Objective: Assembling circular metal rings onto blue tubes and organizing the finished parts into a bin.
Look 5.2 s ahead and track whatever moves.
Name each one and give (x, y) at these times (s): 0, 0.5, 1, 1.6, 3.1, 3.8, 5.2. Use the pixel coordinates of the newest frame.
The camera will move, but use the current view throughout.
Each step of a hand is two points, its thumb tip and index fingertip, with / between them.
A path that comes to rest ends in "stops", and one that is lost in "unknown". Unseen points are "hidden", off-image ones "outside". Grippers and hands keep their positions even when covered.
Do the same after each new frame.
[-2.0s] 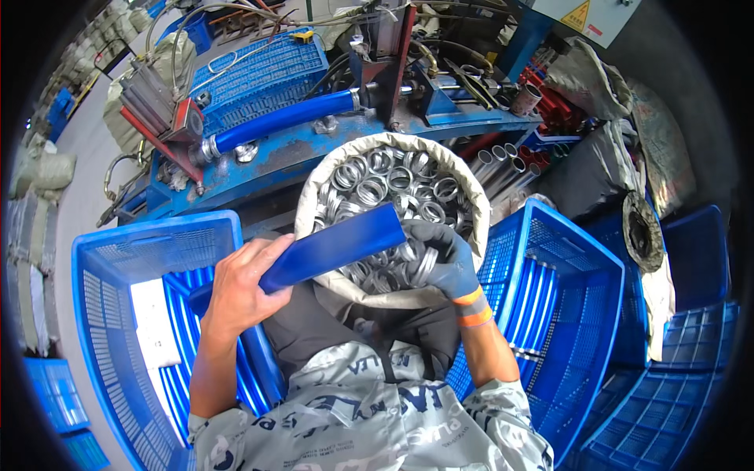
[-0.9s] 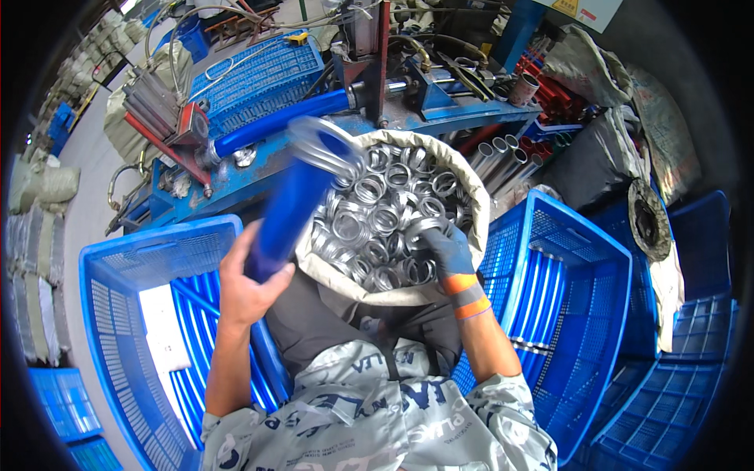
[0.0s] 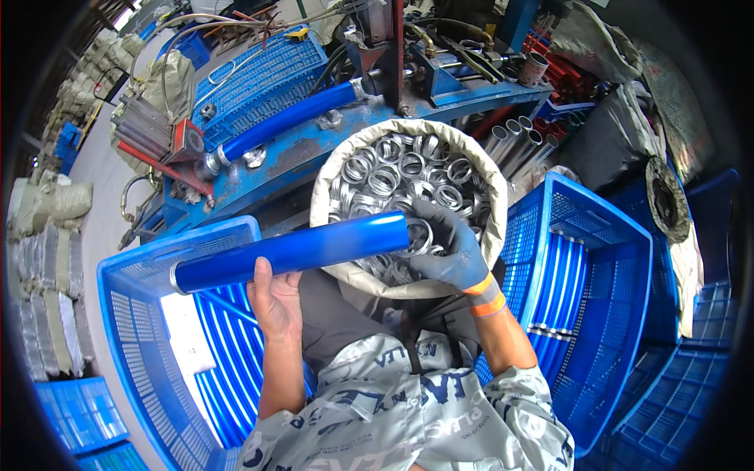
blue metal tube: (287, 117) (287, 117) (266, 117) outside (607, 297) (581, 283) (581, 288)
blue metal tube: (292, 252) (292, 249) (241, 240) (274, 125) (289, 115) stops
silver threaded ring: (174, 278) (181, 273) (173, 286) (191, 159) hidden hidden hidden
silver threaded ring: (417, 235) (404, 228) (309, 189) (360, 93) hidden hidden hidden
left hand: (258, 262)/(265, 239) (269, 257)/(267, 235) (215, 260)/(229, 240) (271, 126)/(270, 126) (250, 193)/(251, 189) (314, 226)/(313, 225) (333, 240)/(332, 234)
right hand: (412, 262)/(416, 206) (405, 242)/(404, 205) (301, 125)/(308, 105) (334, 39)/outside (590, 327)/(614, 324) (581, 291)/(589, 286) (569, 329)/(564, 329)

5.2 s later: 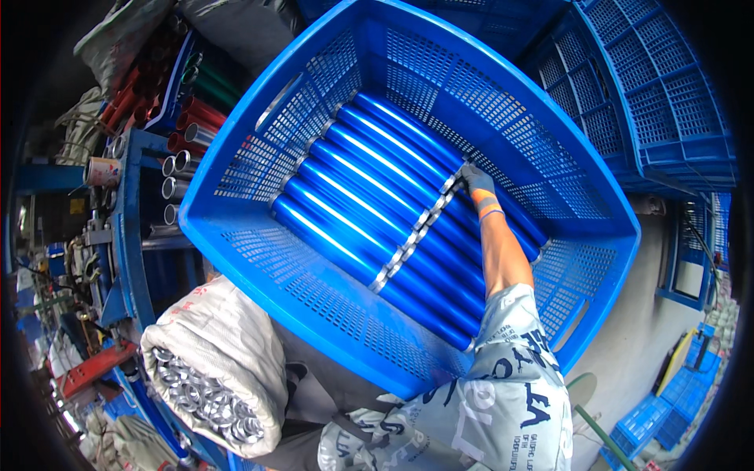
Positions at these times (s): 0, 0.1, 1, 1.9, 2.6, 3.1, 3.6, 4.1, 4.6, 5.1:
blue metal tube: outside outside outside (310, 466) outside outside outside outside outside outside
silver threaded ring: hidden hidden hidden hidden hidden (209, 451) (219, 462) outside outside outside
silver threaded ring: hidden hidden hidden hidden hidden (220, 454) (235, 467) (224, 436) (219, 463) (218, 466)
left hand: (244, 432)/(241, 427) (243, 432)/(240, 426) outside (321, 452)/(329, 461) outside outside outside outside outside outside
right hand: (461, 168)/(459, 171) (461, 167)/(461, 169) (216, 433)/(196, 424) (253, 428)/(238, 409) (259, 424)/(243, 420) (212, 456)/(203, 443) outside/(205, 451) (218, 434)/(224, 432) outside/(219, 457) outside/(201, 449)

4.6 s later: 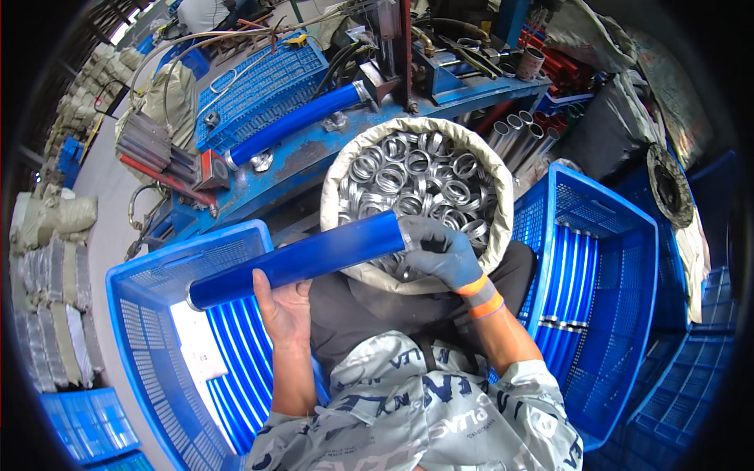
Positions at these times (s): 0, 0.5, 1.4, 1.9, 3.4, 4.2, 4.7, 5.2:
blue metal tube: (293, 121) (293, 121) (302, 122) (523, 33) (503, 354) hidden hidden hidden
blue metal tube: (297, 261) (299, 265) (254, 246) (290, 119) (299, 119) stops
silver threaded ring: (230, 160) (230, 160) (243, 156) hidden (509, 312) hidden hidden hidden
silver threaded ring: (360, 92) (360, 92) (370, 91) (456, 158) hidden hidden hidden hidden
silver threaded ring: (192, 296) (186, 292) (186, 294) (211, 163) hidden hidden (231, 162) (231, 162)
silver threaded ring: (405, 233) (414, 236) (314, 191) (373, 82) hidden hidden (363, 92) (363, 92)
left hand: (255, 273)/(271, 248) (268, 272)/(275, 250) (232, 261)/(245, 247) (280, 117)/(286, 118) (254, 180)/(255, 177) (287, 311)/(280, 312) (257, 416)/(242, 424) (238, 414)/(212, 405)
right hand: (414, 253)/(405, 231) (413, 261)/(413, 207) (329, 110)/(320, 88) (472, 114)/(477, 92) (490, 386)/(501, 384) (558, 251)/(558, 232) (387, 261)/(384, 234) (420, 247)/(417, 223)

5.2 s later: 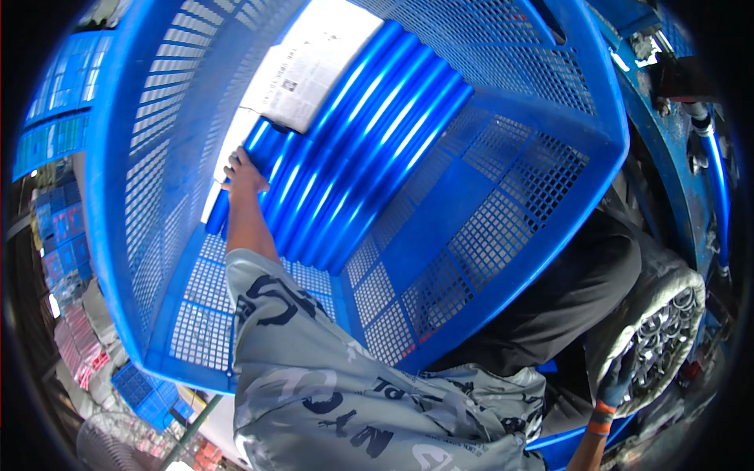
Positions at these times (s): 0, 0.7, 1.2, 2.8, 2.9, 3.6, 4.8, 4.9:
blue metal tube: (236, 177) (341, 203) (681, 418) (647, 437) (646, 438) (684, 416) (657, 351) (661, 340)
blue metal tube: (254, 179) (361, 207) (662, 376) (670, 327) stops
silver threaded ring: hidden hidden hidden (644, 462) (643, 462) hidden (685, 376) (688, 356)
silver threaded ring: hidden hidden hidden (628, 469) (627, 468) (647, 431) (662, 421) (670, 413)
silver threaded ring: hidden hidden hidden (618, 451) (617, 451) (623, 419) (625, 418) hidden
left hand: (264, 190)/(239, 147) (349, 229)/(315, 184) (636, 377)/(715, 343) (629, 424)/(662, 414) (630, 424)/(662, 415) (675, 425)/(698, 377) (672, 371)/(675, 331) (677, 362)/(677, 318)
right hand: (620, 361)/(635, 346) (625, 354)/(637, 337) (619, 381)/(649, 364) (625, 448)/(654, 420) (625, 446)/(654, 421) (639, 411)/(642, 399) (626, 419)/(649, 398) (623, 418)/(647, 398)

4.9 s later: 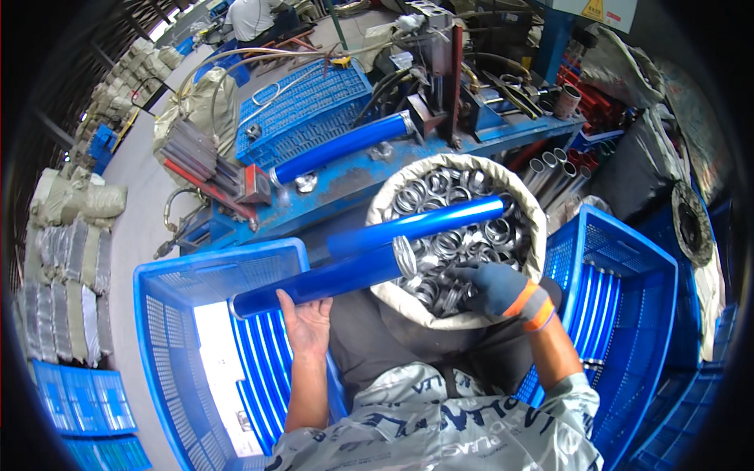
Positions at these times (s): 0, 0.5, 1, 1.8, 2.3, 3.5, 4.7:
blue metal tube: (339, 147) (342, 144) (620, 75) (562, 412) (536, 401) hidden hidden
blue metal tube: (318, 284) (286, 258) (322, 148) (337, 145) stops
blue metal tube: (418, 224) (418, 224) (418, 224) (418, 224) (438, 222) (375, 259) (354, 283)
silver threaded ring: (275, 178) (281, 171) (418, 261) (583, 373) (549, 360) hidden hidden
silver threaded ring: (408, 122) (412, 121) (570, 208) hidden hidden hidden hidden
silver threaded ring: (234, 307) (197, 292) (247, 180) hidden hidden (270, 181) (270, 181)
silver threaded ring: (404, 256) (356, 211) (388, 114) hidden hidden (403, 125) (403, 125)
left hand: (277, 294)/(297, 274) (252, 274)/(271, 254) (315, 140)/(321, 147) (319, 143)/(330, 157) (411, 246)/(401, 212) (356, 303)/(343, 263) (339, 327)/(326, 294)
right hand: (465, 299)/(444, 268) (379, 141)/(371, 119) (582, 171)/(601, 138) (538, 433)/(550, 431) (504, 434)/(515, 426) (450, 283)/(445, 272) (438, 273)/(437, 226)

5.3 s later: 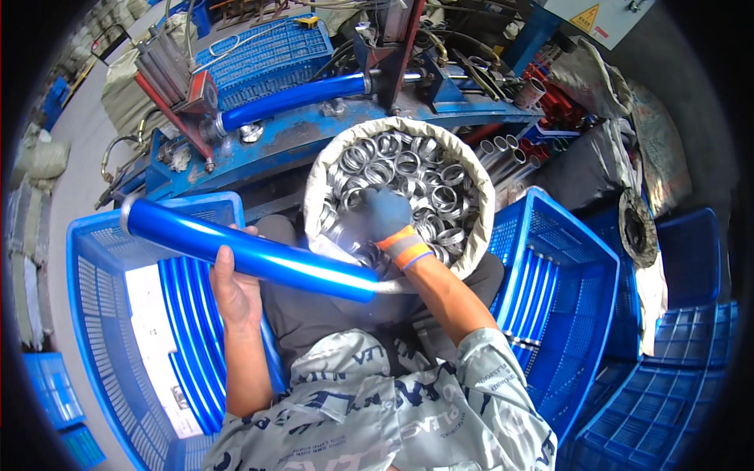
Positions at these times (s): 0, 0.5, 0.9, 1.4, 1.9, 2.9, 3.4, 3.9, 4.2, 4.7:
blue metal tube: (292, 98) (292, 98) (292, 98) (296, 103) (410, 27) (485, 373) (469, 369) hidden hidden hidden
blue metal tube: (250, 253) (267, 246) (256, 237) (252, 201) (290, 99) stops
silver threaded ring: (220, 122) (220, 122) (220, 122) (224, 119) (357, 221) (502, 335) (486, 332) hidden hidden hidden
silver threaded ring: (127, 215) (154, 278) (151, 267) (163, 233) (201, 122) hidden hidden hidden hidden (241, 113)
silver threaded ring: (357, 200) (379, 216) (367, 203) (340, 160) (377, 77) hidden hidden hidden (355, 93) (355, 93)
left hand: (222, 248)/(236, 226) (228, 253)/(243, 232) (228, 240)/(240, 220) (224, 209)/(234, 198) (283, 96)/(279, 100) (263, 116)/(266, 116) (200, 182)/(203, 180) (225, 342)/(213, 344) (256, 382)/(239, 386) (205, 389)/(181, 392)
right hand: (351, 215)/(369, 198) (382, 239)/(381, 192) (370, 226)/(364, 185) (325, 92)/(324, 69) (407, 50)/(422, 21) (474, 405)/(493, 399) (456, 399)/(469, 394) (507, 317)/(510, 311) (450, 244)/(453, 219) (396, 245)/(384, 230)

